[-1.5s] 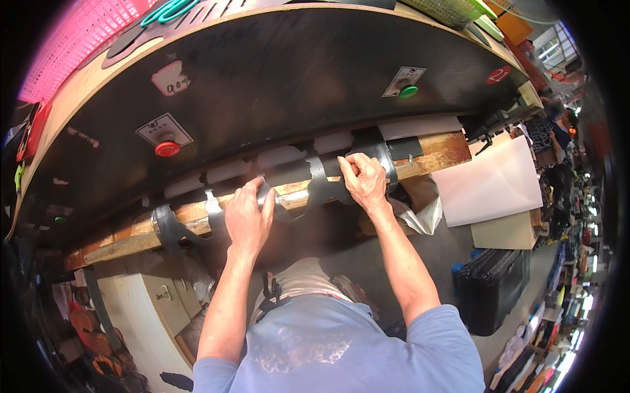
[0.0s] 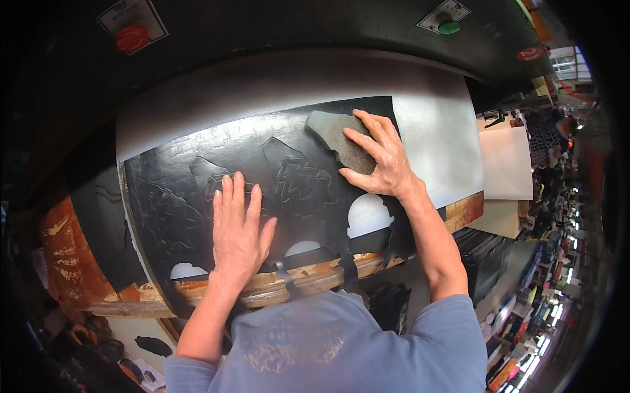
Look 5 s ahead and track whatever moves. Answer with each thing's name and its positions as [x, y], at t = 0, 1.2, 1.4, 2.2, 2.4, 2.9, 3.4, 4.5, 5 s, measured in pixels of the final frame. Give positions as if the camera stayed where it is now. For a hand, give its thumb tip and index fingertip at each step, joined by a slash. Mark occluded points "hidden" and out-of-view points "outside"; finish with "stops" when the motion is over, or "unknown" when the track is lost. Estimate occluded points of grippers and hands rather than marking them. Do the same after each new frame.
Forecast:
gray-green metal cutting die: [340, 140] hidden hidden [328, 195] [345, 211] [404, 207] [411, 217] stops
black sheet with cut-out holes: [276, 201] [302, 245] [301, 240] [267, 304] stops
stack of black cut-out pieces: hidden hidden hidden [212, 294] [212, 294] [212, 294] [198, 304] [246, 286] [252, 289]
left hand: [267, 223]/[257, 187] [272, 256]/[263, 256] [272, 248]/[261, 252] [290, 308]/[282, 306] [221, 298]/[200, 290] [190, 270]/[170, 263] [174, 280]/[183, 273] [225, 269]/[229, 263] [223, 270]/[227, 255]
right hand: [347, 169]/[347, 132] [384, 201]/[390, 211] [376, 196]/[385, 207] [330, 210]/[348, 171] [345, 227]/[354, 187] [392, 214]/[408, 197] [199, 290]/[181, 269] [247, 261]/[241, 254] [249, 272]/[240, 255]

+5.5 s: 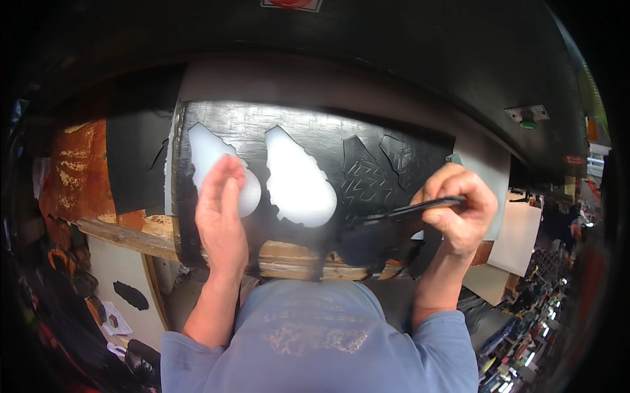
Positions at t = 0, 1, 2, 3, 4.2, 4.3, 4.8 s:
gray-green metal cutting die: [459, 195] [459, 195] [459, 195] [459, 195] [459, 195] [459, 195] [453, 175]
black sheet with cut-out holes: [340, 196] [340, 196] [340, 196] [340, 196] [340, 196] [340, 196] [346, 217]
stack of black cut-out pieces: [394, 224] [375, 213] [417, 188] [372, 199] [124, 301] [122, 301] [143, 327]
left hand: [237, 173]/[231, 156] [320, 161]/[316, 151] [382, 153]/[382, 155] [360, 200]/[357, 188] [116, 279]/[112, 277] [109, 273]/[104, 267] [193, 195]/[175, 173]
right hand: [404, 214]/[421, 194] [369, 193]/[380, 181] [396, 165]/[402, 138] [394, 195]/[397, 165] [371, 165]/[376, 149] [367, 165]/[376, 148] [433, 189]/[463, 168]

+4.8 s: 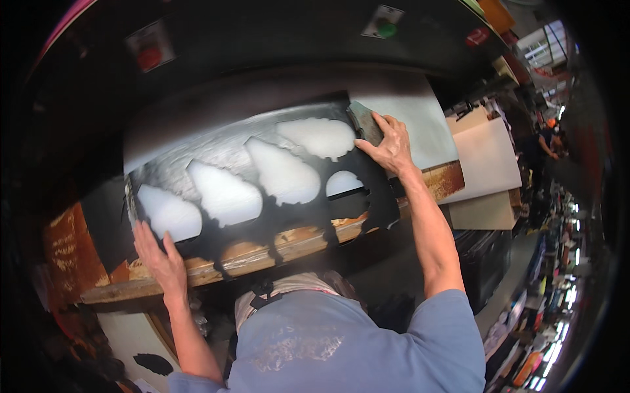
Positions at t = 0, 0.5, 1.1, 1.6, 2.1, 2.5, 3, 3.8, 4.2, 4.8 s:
gray-green metal cutting die: [366, 123] [411, 135] stops
black sheet with cut-out holes: [261, 187] [262, 207] [321, 244] [452, 321] [371, 361] [360, 344] [360, 344] [360, 344] [360, 344] hidden
plain glossy black sheet: [484, 260] [484, 260] [484, 260] [484, 260] [484, 260] [484, 260] [484, 260] [483, 267] [494, 286] [515, 271]
left hand: [163, 235]/[143, 221] [141, 252]/[138, 245] [301, 221]/[304, 215] [500, 352]/[497, 341] [349, 390]/[356, 389] [411, 336]/[408, 334] [475, 272]/[470, 273] [483, 281]/[482, 280] [498, 295]/[491, 297] [508, 219]/[499, 221]
right hand: [359, 146]/[377, 114] [350, 199]/[377, 178] [392, 324]/[391, 323] outside outside [344, 349]/[341, 346] [427, 325]/[425, 324] [492, 266]/[493, 269] [511, 289]/[508, 292] [545, 320]/[545, 319]

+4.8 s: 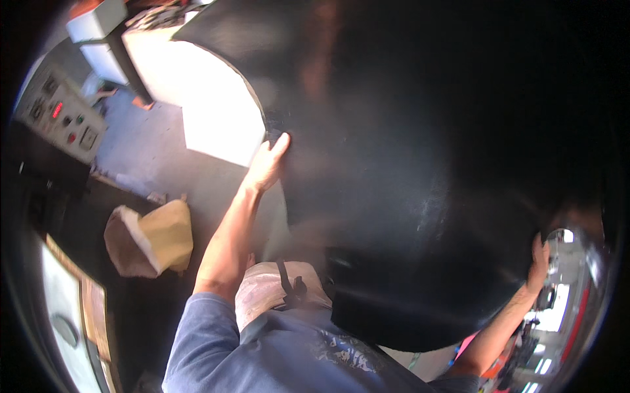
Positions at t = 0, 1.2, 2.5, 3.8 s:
plain glossy black sheet: [413, 167] outside [88, 367] [87, 390]
right hand: [536, 237]/[535, 225] [115, 363]/[99, 333] [88, 354]/[72, 339] outside/[72, 374]

